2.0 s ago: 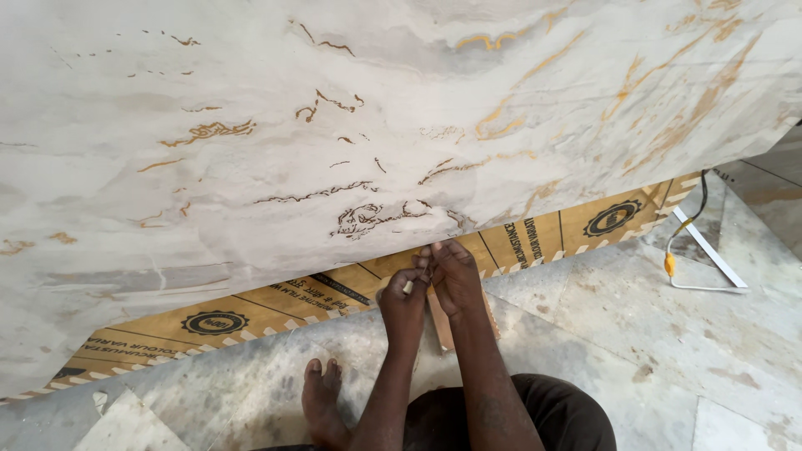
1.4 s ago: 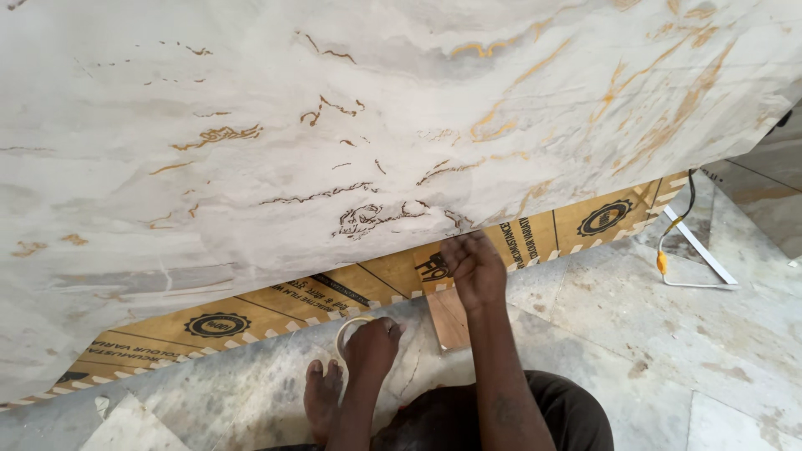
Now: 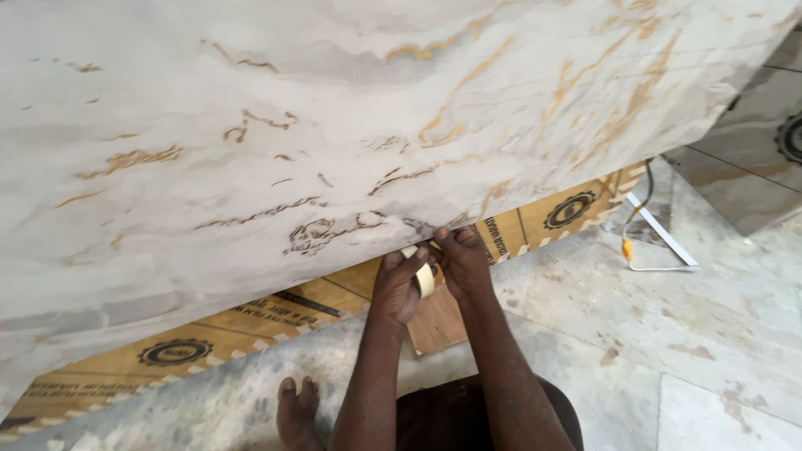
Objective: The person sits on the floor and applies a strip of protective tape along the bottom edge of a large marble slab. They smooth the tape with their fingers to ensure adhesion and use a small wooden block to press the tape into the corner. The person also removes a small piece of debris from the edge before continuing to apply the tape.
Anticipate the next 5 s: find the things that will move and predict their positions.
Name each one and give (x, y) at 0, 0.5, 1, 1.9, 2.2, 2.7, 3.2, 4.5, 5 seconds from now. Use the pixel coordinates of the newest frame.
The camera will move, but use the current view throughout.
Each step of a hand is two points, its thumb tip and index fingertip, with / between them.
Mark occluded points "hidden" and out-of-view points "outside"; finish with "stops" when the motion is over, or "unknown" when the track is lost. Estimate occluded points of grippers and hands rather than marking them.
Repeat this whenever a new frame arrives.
left hand: (424, 250)/(420, 236) (422, 237)/(422, 228) (421, 238)/(423, 235) (415, 258)/(391, 234) (418, 243)/(398, 227) (423, 238)/(393, 223) (425, 248)/(415, 225) (430, 241)/(410, 221) (427, 242)/(427, 224)

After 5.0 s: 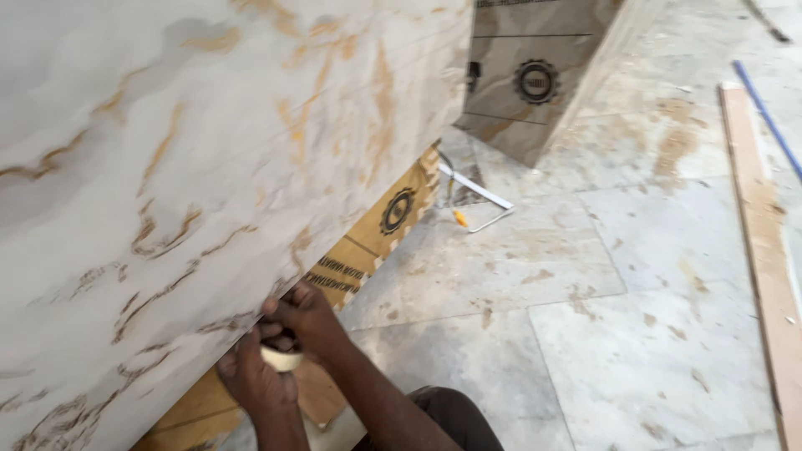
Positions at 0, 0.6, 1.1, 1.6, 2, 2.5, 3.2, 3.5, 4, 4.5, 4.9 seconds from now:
roll of cream masking tape: (278, 355) (289, 357) (294, 371) (275, 367) (259, 367) (273, 361) (285, 346) (281, 350) (281, 369) (285, 355) (280, 358)
left hand: (255, 329)/(247, 310) (271, 327)/(271, 320) (283, 343)/(284, 340) (270, 339)/(277, 342) (252, 339)/(252, 333) (254, 328)/(263, 323) (269, 308)/(265, 300) (268, 313)/(267, 306) (278, 300)/(292, 297) (266, 299)/(278, 293) (272, 323)/(270, 312)
right hand: (264, 301)/(261, 294) (278, 306)/(266, 286) (274, 312)/(269, 294) (267, 308)/(264, 300) (265, 305)/(262, 298) (281, 296)/(274, 284) (284, 308)/(276, 273) (278, 301)/(272, 283) (276, 302)/(269, 302) (280, 300)/(275, 294) (274, 309)/(269, 299)

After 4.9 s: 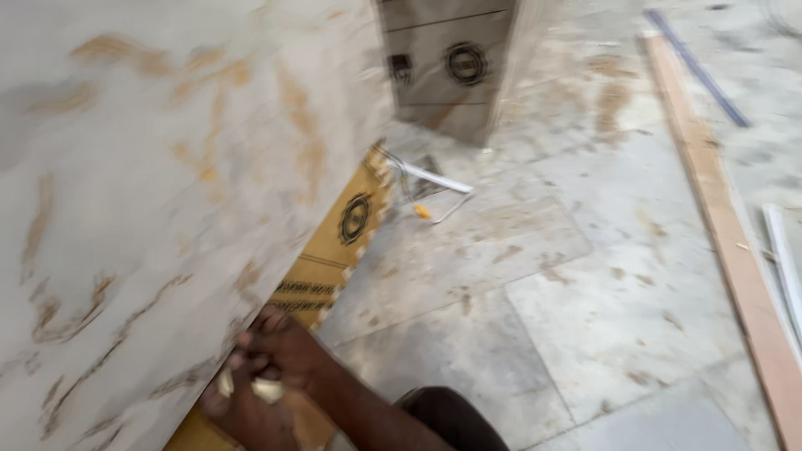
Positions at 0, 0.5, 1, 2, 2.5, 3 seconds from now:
roll of cream masking tape: (253, 386) (230, 393) (232, 391) outside outside (337, 448)
left hand: (238, 352)/(235, 340) (221, 358)/(227, 355) (219, 360)/(225, 358) (281, 446)/(276, 414) outside outside/(400, 412)
right hand: (238, 337)/(232, 327) (224, 340)/(216, 330) (262, 315)/(256, 310) (327, 365)/(315, 371) (326, 409)/(305, 399) (566, 299)/(577, 255)

